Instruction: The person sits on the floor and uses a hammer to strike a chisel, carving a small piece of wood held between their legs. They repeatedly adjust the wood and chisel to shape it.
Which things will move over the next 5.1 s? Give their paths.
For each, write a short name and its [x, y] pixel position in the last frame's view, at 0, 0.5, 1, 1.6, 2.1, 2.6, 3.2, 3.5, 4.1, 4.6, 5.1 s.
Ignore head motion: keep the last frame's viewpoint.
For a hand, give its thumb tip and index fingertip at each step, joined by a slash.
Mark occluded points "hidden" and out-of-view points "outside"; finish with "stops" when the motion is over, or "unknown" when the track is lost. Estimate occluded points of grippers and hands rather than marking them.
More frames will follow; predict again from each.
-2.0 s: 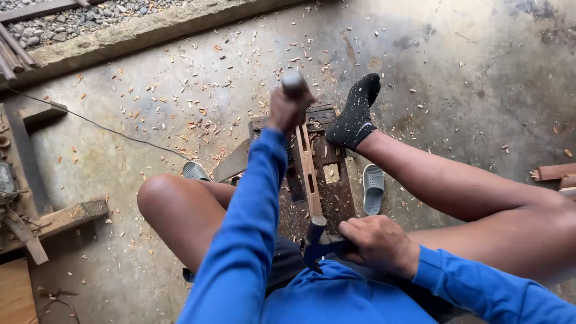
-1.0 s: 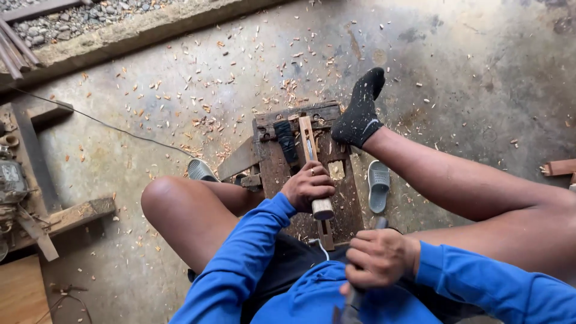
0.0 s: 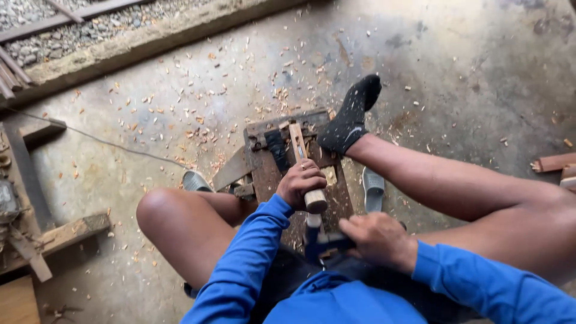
claw hammer: [331, 241] [344, 230] [398, 130] [474, 139] [376, 141] [331, 212] [364, 192] [386, 170] [344, 227] [343, 248] [349, 227]
narrow chisel with wooden handle: [310, 180] [297, 104] [307, 109] [307, 114] [311, 129] [313, 154] [312, 179] [320, 197] [317, 188] [319, 189] [311, 167]
left hand: [322, 190]/[323, 180] [324, 104]/[309, 97] [325, 107]/[315, 99] [326, 120]/[314, 99] [338, 123]/[323, 110] [329, 145]/[322, 142] [340, 194]/[331, 189] [350, 216]/[341, 210] [335, 211]/[341, 205] [332, 208]/[339, 202] [334, 172]/[325, 163]
right hand: [347, 248]/[347, 223] [346, 241]/[355, 226] [394, 163]/[393, 151] [353, 130]/[358, 127] [362, 158]/[365, 163] [330, 220]/[343, 211] [364, 207]/[384, 201] [383, 189]/[401, 180] [367, 233]/[368, 226] [363, 244]/[367, 232] [357, 237]/[364, 219]

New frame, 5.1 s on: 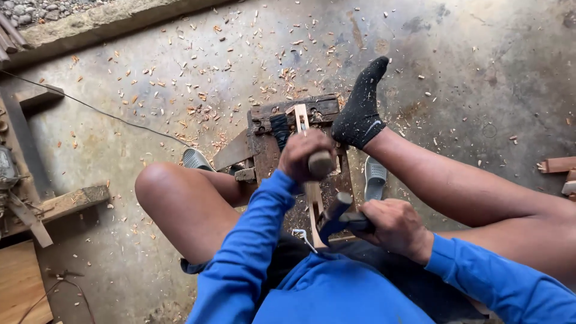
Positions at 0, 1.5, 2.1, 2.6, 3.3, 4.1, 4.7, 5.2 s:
claw hammer: [349, 221] [356, 225] [372, 172] [385, 155] [430, 97] [391, 103] [344, 120] [354, 126]
narrow chisel with wooden handle: [315, 157] [291, 82] [314, 109] [297, 88] [316, 100] [315, 105] [314, 96] [311, 147]
left hand: [338, 164]/[330, 154] [324, 70]/[310, 58] [337, 95]/[327, 86] [321, 76]/[312, 69] [339, 91]/[330, 82] [336, 96]/[329, 89] [335, 93]/[325, 84] [335, 140]/[327, 130]
right hand: [357, 232]/[366, 215] [363, 239]/[374, 224] [361, 188]/[372, 188] [371, 171]/[373, 171] [398, 123]/[402, 116] [368, 124]/[386, 114] [350, 148]/[365, 136] [351, 141]/[359, 145]

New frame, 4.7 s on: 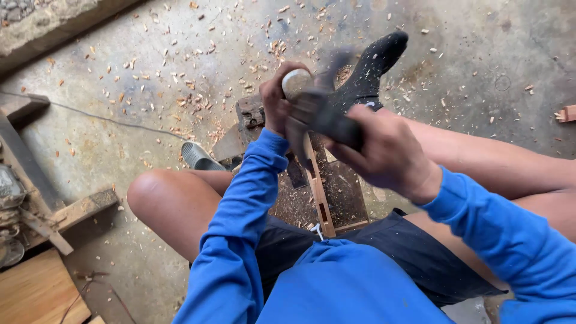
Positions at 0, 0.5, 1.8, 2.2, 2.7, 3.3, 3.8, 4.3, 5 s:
claw hammer: [331, 119] [344, 120] [402, 130] [391, 132] [385, 136] stops
narrow chisel with wooden handle: [296, 92] [301, 147] [238, 118] [262, 140] [296, 156] stops
wide chisel with black handle: [294, 169] [294, 169] [294, 169] [294, 169] [280, 143] [258, 137] [257, 136] [252, 148] [259, 134]
left hand: [319, 84]/[307, 76] [326, 137]/[316, 127] [210, 78]/[214, 81] [257, 115]/[244, 113] [282, 111]/[256, 110] [224, 111]/[221, 119] [205, 121]/[213, 118] [235, 111]/[239, 117] [249, 91]/[249, 101]
right hand: [342, 150]/[357, 134] [343, 138]/[353, 140] [409, 116]/[388, 133] [397, 116]/[380, 133] [390, 121]/[375, 139] [388, 126]/[374, 143] stops

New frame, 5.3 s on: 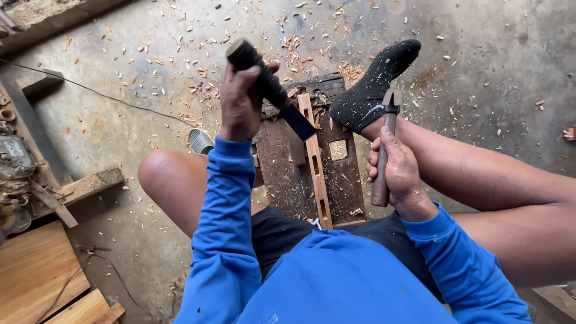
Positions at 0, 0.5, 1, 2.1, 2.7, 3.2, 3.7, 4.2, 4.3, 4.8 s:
claw hammer: [386, 144] [387, 142] [387, 140] [342, 116] [378, 148] [388, 116] [352, 107] [386, 107] [419, 147] [331, 135]
wide chisel with black handle: [272, 88] [309, 68] [335, 87] [313, 107] [323, 91] [327, 94] [322, 101] [317, 104] [318, 114] [308, 118]
left hand: [249, 69]/[253, 52] [334, 62]/[326, 47] [363, 85]/[346, 75] [335, 105]/[327, 93] [343, 92]/[335, 88] [348, 95]/[337, 92] [344, 104]/[341, 86] [338, 111]/[334, 100] [337, 112]/[331, 105] [334, 121]/[328, 110]
right hand: [389, 131]/[375, 146] [389, 130]/[376, 145] [389, 130]/[375, 146] [332, 143]/[354, 138] [368, 170]/[362, 167] [379, 139]/[370, 139] [344, 127]/[353, 130] [364, 147]/[373, 137] [362, 152]/[370, 133] [339, 160]/[355, 145]

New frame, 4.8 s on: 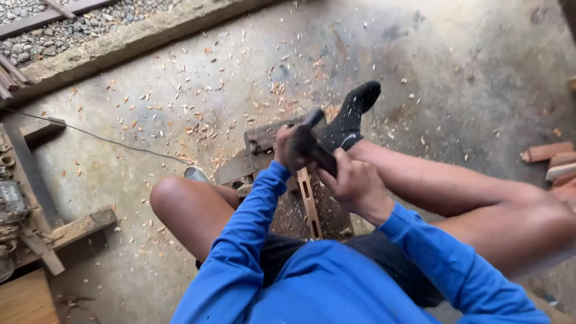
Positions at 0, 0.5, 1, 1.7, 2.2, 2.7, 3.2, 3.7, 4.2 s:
claw hammer: [317, 151] [365, 189] [355, 186] [335, 139] [328, 156] [363, 156] [312, 145] [347, 155] [346, 150]
wide chisel with black handle: [297, 142] [273, 94] [276, 130] [280, 149] [299, 137] [301, 135] [295, 138] [282, 124] [287, 133]
left hand: [319, 144]/[313, 136] [276, 88]/[262, 67] [295, 122]/[286, 115] [298, 140]/[289, 135] [309, 130]/[302, 120] [318, 128]/[307, 119] [318, 129]/[306, 116] [301, 116]/[293, 114] [306, 127]/[297, 122]
right hand: [325, 171]/[338, 159] [361, 186]/[358, 198] [354, 185]/[349, 197] [329, 166]/[329, 160] [312, 174]/[325, 157] [326, 165]/[336, 142] [322, 166]/[339, 153] [341, 175]/[342, 172] [328, 186]/[339, 162]

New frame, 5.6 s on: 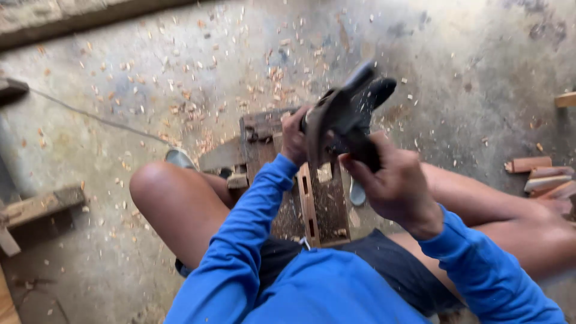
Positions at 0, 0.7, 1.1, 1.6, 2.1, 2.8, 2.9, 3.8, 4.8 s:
claw hammer: [349, 131] [431, 198] [376, 152] [348, 151] [347, 150] [376, 152] [373, 149] [372, 159] [381, 167]
narrow chisel with wooden handle: [299, 169] [299, 169] [299, 169] [299, 169] [299, 169] [299, 169] [299, 169] [310, 149] [351, 187]
wide chisel with black handle: [306, 124] [329, 141] [314, 112] [336, 132] [339, 128] [289, 155] [292, 166] [298, 181] [298, 181]
left hand: [334, 130]/[323, 109] [339, 144]/[330, 127] [318, 99]/[311, 94] [335, 136]/[325, 122] [331, 132]/[321, 121] [249, 115]/[236, 120] [261, 131]/[238, 131] [280, 131]/[268, 133] [345, 202]/[339, 198]
right hand: [346, 163]/[364, 154] [375, 193]/[384, 184] [365, 170]/[362, 161] [348, 177]/[360, 164] [351, 177]/[361, 162] [367, 165]/[363, 168] [364, 165]/[360, 162] [362, 165]/[358, 173] [371, 186]/[368, 182]

